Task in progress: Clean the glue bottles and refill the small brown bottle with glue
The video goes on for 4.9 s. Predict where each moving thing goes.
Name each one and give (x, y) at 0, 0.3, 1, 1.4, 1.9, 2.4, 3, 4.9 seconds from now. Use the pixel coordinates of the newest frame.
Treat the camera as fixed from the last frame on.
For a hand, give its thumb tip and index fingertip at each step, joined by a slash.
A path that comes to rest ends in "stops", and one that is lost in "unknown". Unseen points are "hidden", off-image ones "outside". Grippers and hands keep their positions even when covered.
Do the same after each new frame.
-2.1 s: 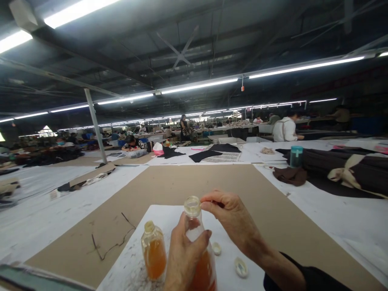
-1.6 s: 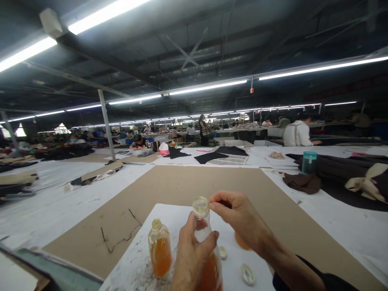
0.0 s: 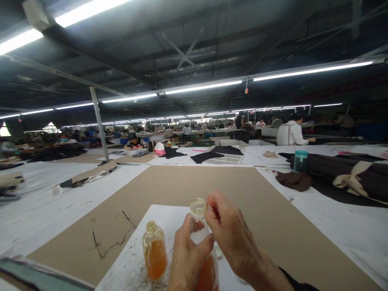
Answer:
right hand: (210, 212)/(212, 217) (210, 207)/(211, 211) (211, 202)/(215, 208) (210, 202)/(210, 193) (211, 206)/(212, 214) (215, 203)/(210, 216) (210, 206)/(209, 212) (214, 206)/(215, 211)

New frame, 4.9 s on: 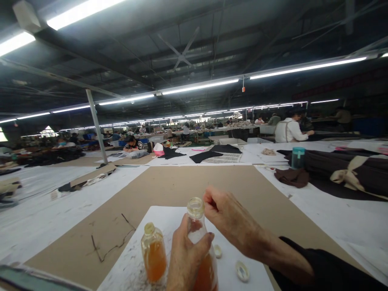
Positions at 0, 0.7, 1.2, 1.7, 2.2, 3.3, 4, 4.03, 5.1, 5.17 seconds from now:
left hand: (211, 232)/(203, 221) (210, 232)/(203, 217) (204, 230)/(199, 225) (201, 240)/(202, 228) (200, 244)/(202, 230) (204, 245)/(202, 224) (207, 232)/(198, 220) (206, 231)/(197, 220) (205, 228)/(197, 221) (205, 228)/(197, 221)
right hand: (210, 206)/(210, 211) (206, 204)/(211, 207) (216, 196)/(218, 201) (207, 207)/(204, 214) (202, 209)/(202, 215) (207, 208)/(202, 209) (203, 205)/(198, 216) (203, 206)/(197, 216) (204, 208)/(200, 217) (204, 209)/(200, 217)

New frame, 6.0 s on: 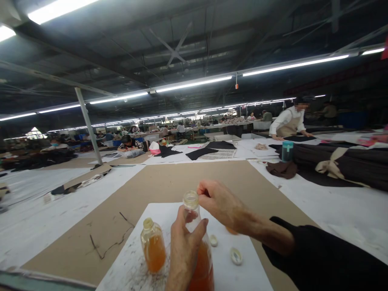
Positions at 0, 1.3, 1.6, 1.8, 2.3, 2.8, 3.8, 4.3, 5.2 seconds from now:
right hand: (204, 199)/(204, 202) (205, 201)/(204, 199) (203, 201)/(203, 201) (203, 200)/(198, 199) (197, 202)/(195, 204) (199, 199)/(193, 207) (204, 203)/(198, 208) (205, 203)/(199, 208) (202, 195)/(204, 202)

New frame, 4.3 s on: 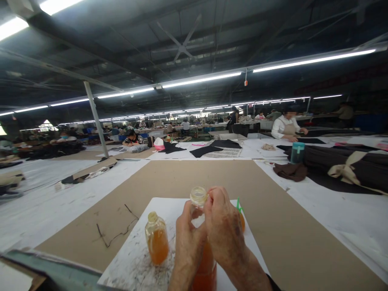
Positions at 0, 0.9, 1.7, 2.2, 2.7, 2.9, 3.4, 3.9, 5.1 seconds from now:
right hand: (213, 201)/(206, 206) (209, 193)/(212, 201) (209, 194)/(209, 200) (210, 194)/(214, 205) (211, 192)/(212, 198) (215, 192)/(213, 195) (211, 194)/(211, 205) (211, 201)/(207, 210) (210, 193)/(221, 201)

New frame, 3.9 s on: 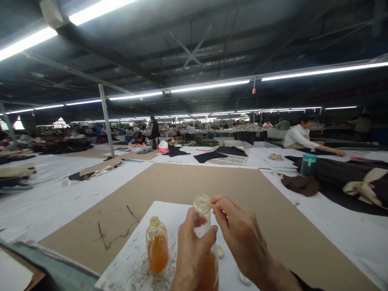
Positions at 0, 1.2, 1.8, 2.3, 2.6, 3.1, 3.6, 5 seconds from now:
left hand: (212, 226)/(208, 215) (216, 227)/(209, 216) (207, 224)/(201, 219) (210, 226)/(203, 220) (209, 227)/(201, 216) (207, 214)/(204, 213) (212, 219)/(204, 216) (212, 226)/(204, 205)
right hand: (218, 210)/(213, 219) (217, 203)/(228, 211) (217, 205)/(222, 211) (215, 205)/(210, 208) (214, 208)/(208, 212) (212, 212)/(205, 205) (208, 214)/(201, 208) (215, 202)/(213, 211)

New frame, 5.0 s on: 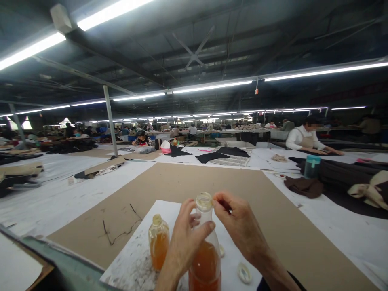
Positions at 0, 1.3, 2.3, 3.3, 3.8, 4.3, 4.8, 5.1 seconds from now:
left hand: (213, 224)/(205, 204) (218, 226)/(215, 221) (219, 219)/(215, 216) (216, 222)/(211, 220) (218, 221)/(213, 218) stops
right hand: (216, 201)/(214, 209) (220, 208)/(212, 202) (218, 204)/(214, 210) (231, 211)/(225, 199) (218, 206)/(211, 210) (219, 207)/(218, 221) (217, 198)/(224, 220) (219, 205)/(215, 204)

